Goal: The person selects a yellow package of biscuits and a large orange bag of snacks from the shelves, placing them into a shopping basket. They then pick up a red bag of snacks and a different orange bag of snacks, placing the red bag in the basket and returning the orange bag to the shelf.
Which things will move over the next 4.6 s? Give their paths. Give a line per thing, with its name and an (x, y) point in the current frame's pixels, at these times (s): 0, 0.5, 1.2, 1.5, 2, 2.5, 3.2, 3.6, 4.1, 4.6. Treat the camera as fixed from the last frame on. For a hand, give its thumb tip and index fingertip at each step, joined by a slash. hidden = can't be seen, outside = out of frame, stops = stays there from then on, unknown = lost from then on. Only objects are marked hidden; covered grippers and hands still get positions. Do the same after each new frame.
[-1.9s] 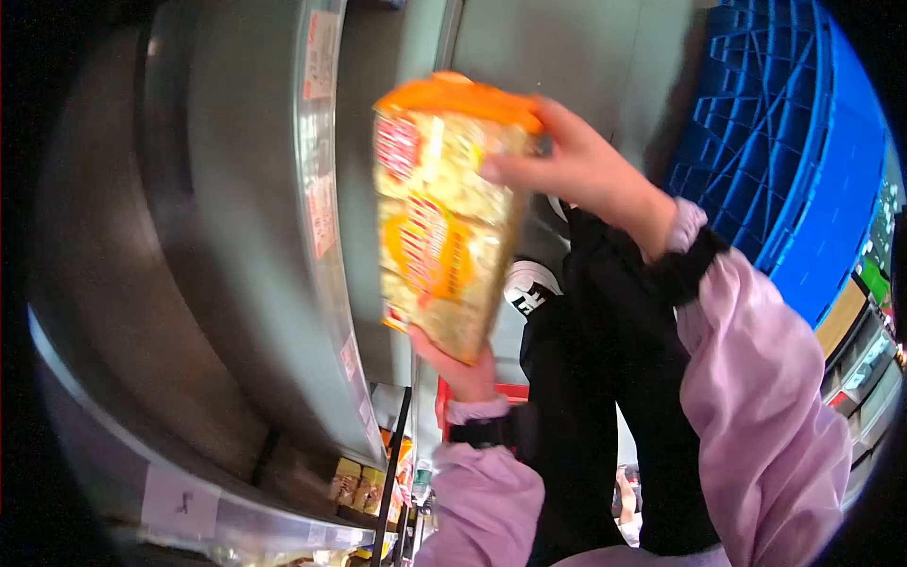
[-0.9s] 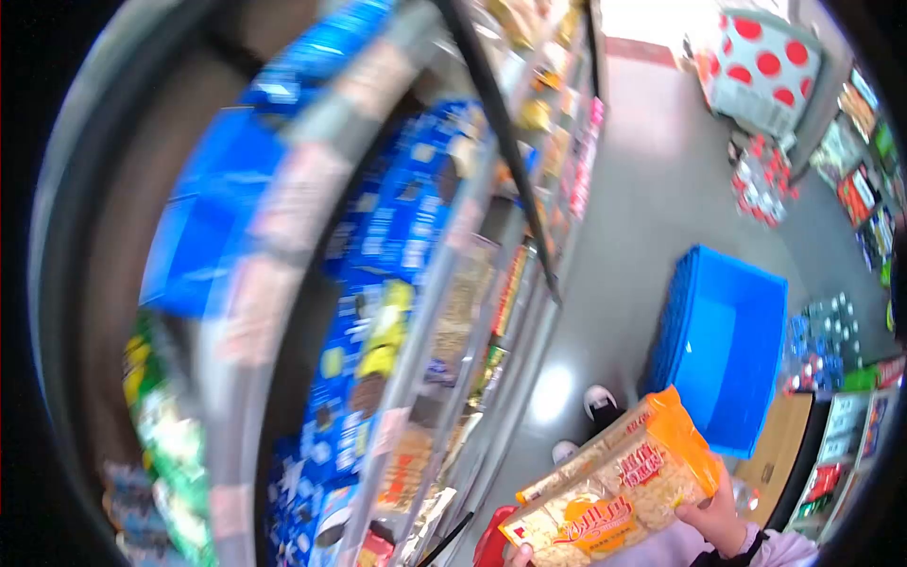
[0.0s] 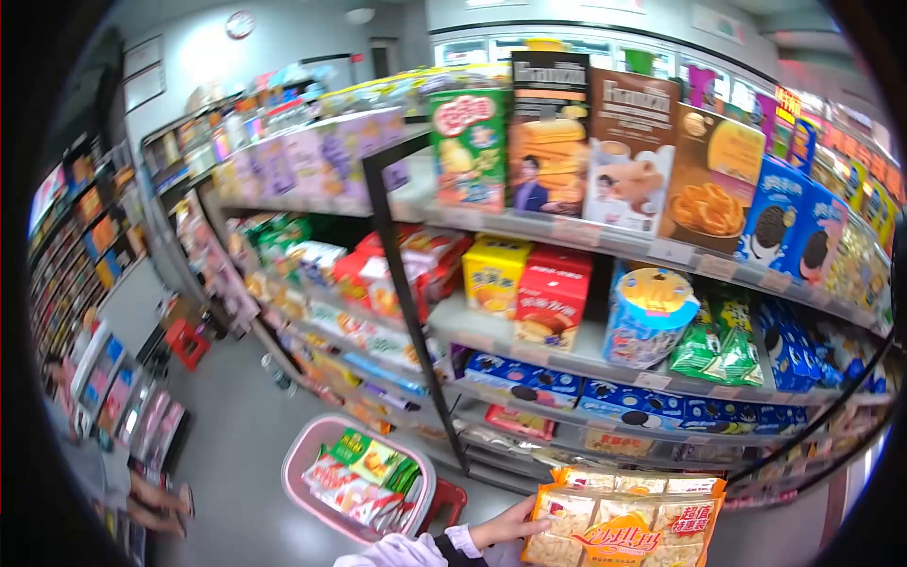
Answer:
orange sachima snack packs: (624, 524) outside outside outside (190, 544) (196, 460) (216, 406) (220, 375) (242, 378) (261, 389)
left hand: (550, 525)/(558, 495) outside/(539, 566) outside outside outside/(190, 565) (167, 483)/(187, 489) (182, 406)/(198, 414) (194, 368)/(210, 375) (220, 363)/(232, 369) (237, 368)/(246, 377)
right hand: outside/(698, 546) outside outside outside (195, 552)/(209, 519) (196, 452)/(219, 435) (217, 406)/(248, 401) (218, 381)/(249, 384) (248, 388)/(269, 401) (274, 406)/(291, 415)

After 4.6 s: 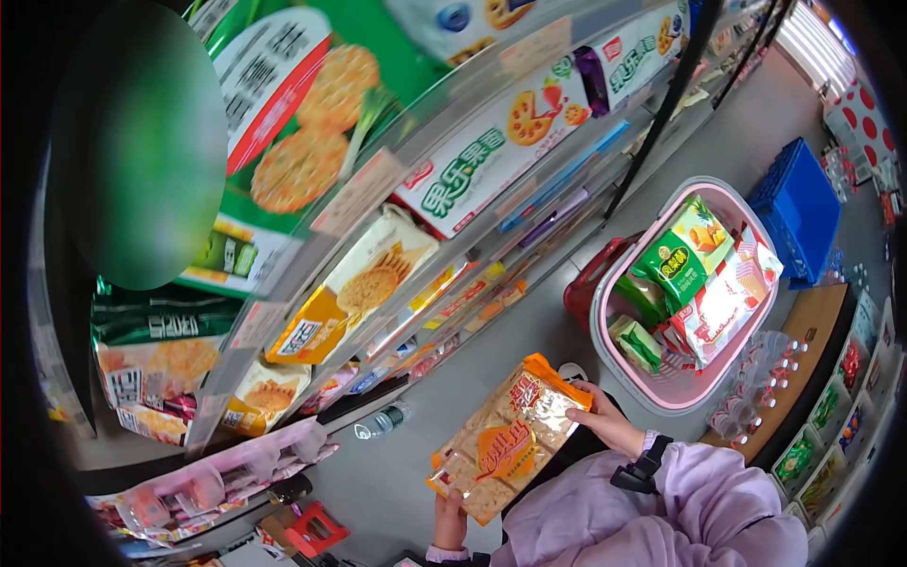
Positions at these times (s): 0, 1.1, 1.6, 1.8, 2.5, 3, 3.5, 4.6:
orange sachima snack packs: (507, 442) (496, 385) (519, 340) (523, 324) (535, 299) (542, 286) (543, 277) (546, 263)
left hand: (453, 491)/(455, 473) (449, 407)/(449, 398) (484, 364)/(481, 355) (496, 350)/(491, 340) (515, 316)/(511, 303) (525, 298)/(524, 285) (528, 286)/(526, 276) (524, 271)/(521, 262)
right hand: (570, 412)/(572, 385) (550, 374)/(552, 365) (564, 324)/(563, 317) (568, 302)/(558, 297) (585, 271)/(576, 264) (590, 267)/(582, 255) (591, 259)/(583, 246) (584, 228)/(574, 216)

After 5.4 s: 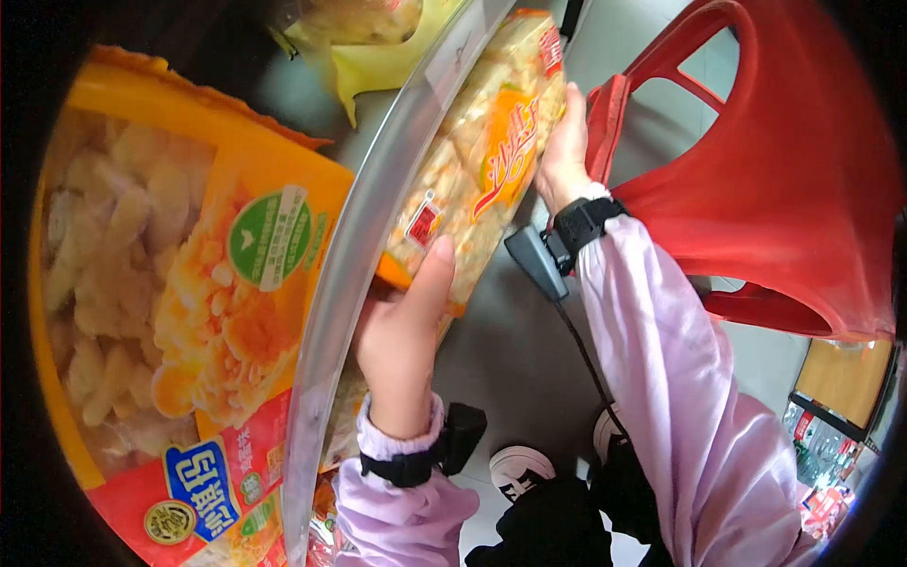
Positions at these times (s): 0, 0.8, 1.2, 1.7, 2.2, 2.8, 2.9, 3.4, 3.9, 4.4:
orange sachima snack packs: (485, 156) (487, 128) (496, 126) (522, 119) (488, 149) (488, 149) (488, 149) (488, 149) (488, 149) hidden
left hand: (447, 243)/(416, 216) (468, 212)/(393, 184) (489, 193)/(410, 179) (513, 183)/(484, 142) (506, 354)/(471, 304) outside outside unknown
right hand: (570, 84)/(532, 79) (563, 78)/(554, 79) (521, 65)/(550, 59) (551, 70)/(577, 59) (526, 217)/(550, 195) outside/(574, 547) outside unknown

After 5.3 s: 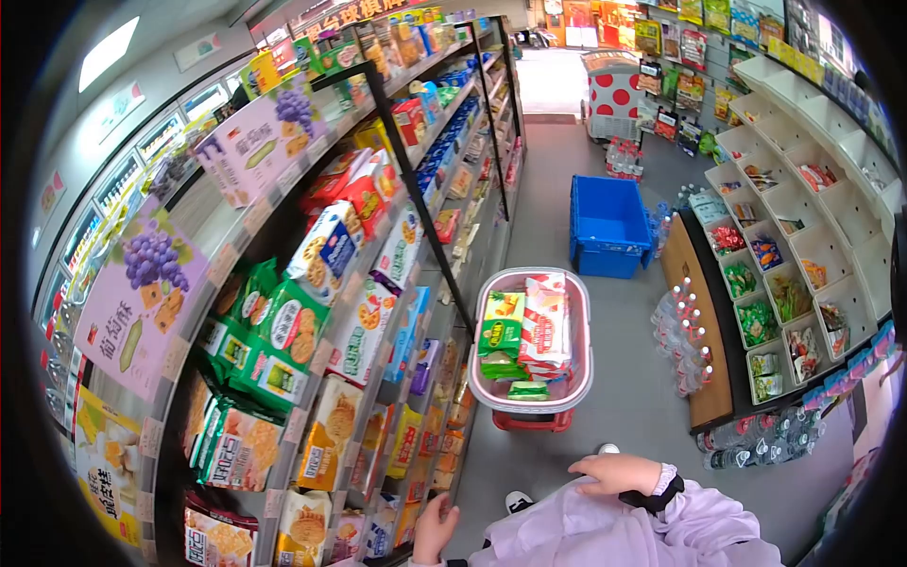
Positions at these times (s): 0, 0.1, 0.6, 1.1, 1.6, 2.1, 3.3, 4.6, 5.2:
left hand: (456, 510)/(447, 499) (476, 494)/(465, 482) (627, 389)/(613, 377) (606, 313)/(593, 308) (580, 249)/(570, 250) (586, 250)/(572, 254) (583, 354)/(573, 365) (536, 335)/(544, 353) (542, 343)/(547, 357)
right hand: (579, 492)/(574, 470) (606, 475)/(598, 454) (719, 383)/(710, 371) (705, 308)/(696, 301) (664, 233)/(654, 229) (608, 188)/(597, 191) (565, 264)/(546, 267) (532, 285)/(530, 295) (536, 280)/(537, 290)

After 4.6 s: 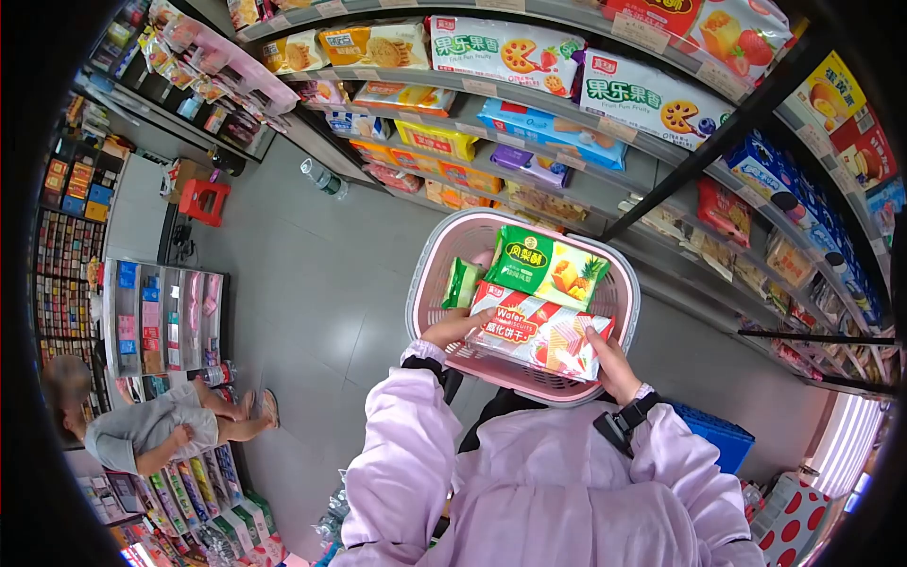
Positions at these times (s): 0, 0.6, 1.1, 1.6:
red and white strawberry wafer pack: (539, 333) (538, 336) (523, 352) (526, 405)
left hand: (495, 311)/(488, 318) (490, 317)/(484, 322) (465, 340)/(459, 344) (451, 405)/(453, 384)
right hand: (590, 330)/(586, 325) (594, 339)/(586, 337) (583, 360)/(575, 355) (600, 436)/(608, 397)

